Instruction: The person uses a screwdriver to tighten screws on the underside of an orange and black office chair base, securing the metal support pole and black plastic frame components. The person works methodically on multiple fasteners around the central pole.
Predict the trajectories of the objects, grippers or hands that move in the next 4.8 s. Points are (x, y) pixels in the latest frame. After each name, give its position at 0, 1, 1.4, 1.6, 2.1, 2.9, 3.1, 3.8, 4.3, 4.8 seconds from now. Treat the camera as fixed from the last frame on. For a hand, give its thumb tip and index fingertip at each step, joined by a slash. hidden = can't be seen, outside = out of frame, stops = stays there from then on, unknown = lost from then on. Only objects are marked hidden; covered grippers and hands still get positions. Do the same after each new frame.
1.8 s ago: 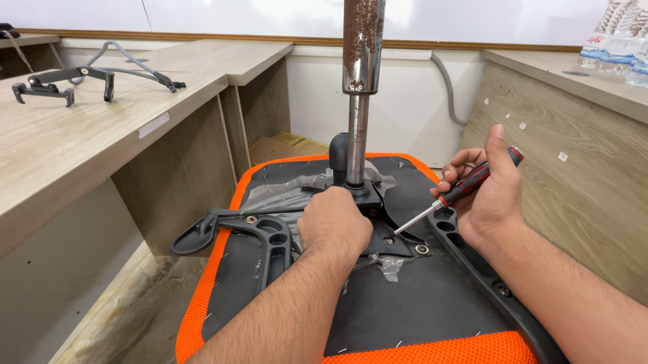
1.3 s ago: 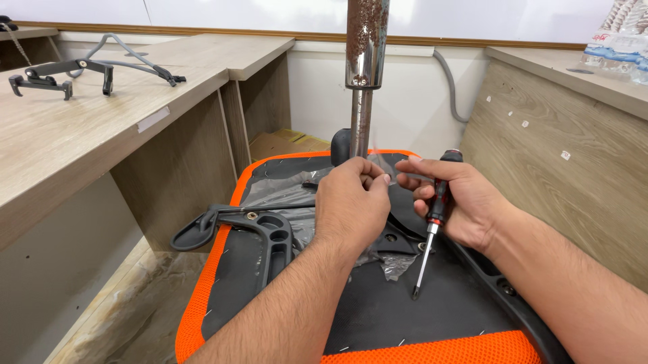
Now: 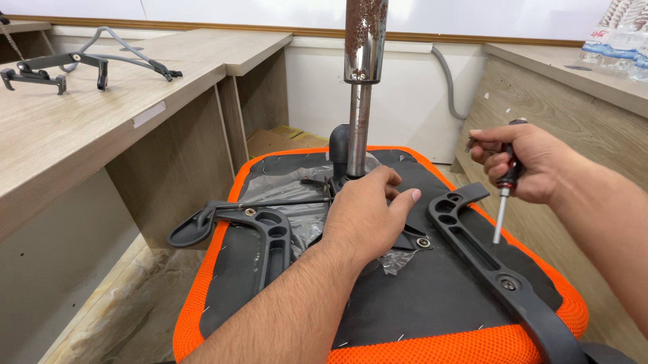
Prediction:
red and black screwdriver: (507, 182) (509, 209) (514, 217) (506, 215) (506, 216) (500, 211) (504, 213) (510, 157) (466, 143) (470, 139)
small metal screw: (470, 144) hidden hidden hidden (453, 194) stops
left hand: (413, 194)/(395, 184) (419, 216)/(405, 206) (467, 257)/(433, 213) (484, 270)/(432, 211) (485, 286)/(444, 202) (493, 290)/(447, 192) (491, 292)/(449, 205) (499, 290)/(452, 224) stops
right hand: (473, 132)/(478, 142) (453, 196)/(469, 195) (453, 197)/(475, 205) (454, 195)/(472, 205) (459, 191)/(469, 195) (455, 192)/(466, 193) (454, 191)/(466, 196) (493, 96)/(487, 120) (486, 82)/(468, 104) (493, 83)/(471, 99)

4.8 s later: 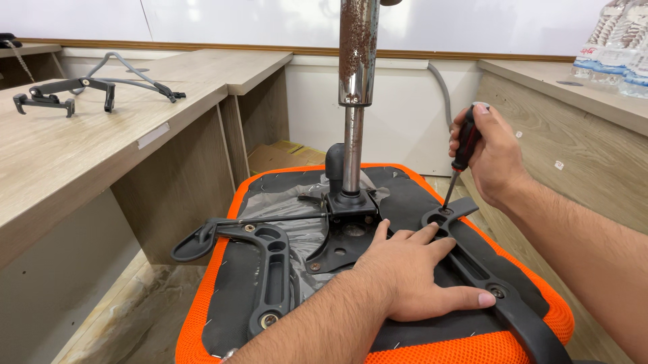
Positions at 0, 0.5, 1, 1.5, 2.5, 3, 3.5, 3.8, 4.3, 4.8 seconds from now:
red and black screwdriver: (462, 159) (464, 158) (460, 161) (463, 161) (505, 183) (509, 193) (506, 181) (502, 170) (471, 162) (463, 158)
left hand: (490, 305)/(447, 240) (489, 301)/(446, 240) (454, 236)/(424, 211) (421, 208)/(395, 193) (425, 215)/(398, 201) stops
right hand: (481, 107)/(462, 121) (488, 105)/(468, 120) (470, 113)/(458, 124) (454, 134)/(463, 123) (525, 149)/(538, 162) (537, 168)/(540, 182) (533, 147)/(542, 155) (521, 132)/(528, 138) (461, 134)/(476, 121) (455, 136)/(460, 118)

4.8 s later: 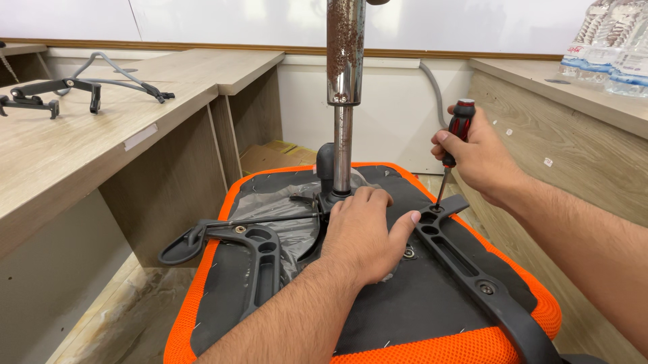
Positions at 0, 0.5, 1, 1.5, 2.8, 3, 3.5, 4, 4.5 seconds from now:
left hand: (412, 215)/(386, 201) (412, 216)/(385, 201) (414, 220)/(386, 204) (412, 219)/(384, 202) (411, 219)/(383, 205) (412, 220)/(382, 204) (410, 220)/(381, 203) (396, 212)/(374, 192) (374, 200)/(351, 178)
right hand: (442, 132)/(448, 114) (428, 144)/(447, 129) (438, 146)/(443, 132) (444, 141)/(440, 136) (451, 130)/(450, 127) (443, 143)/(453, 136) (437, 144)/(447, 138) stops

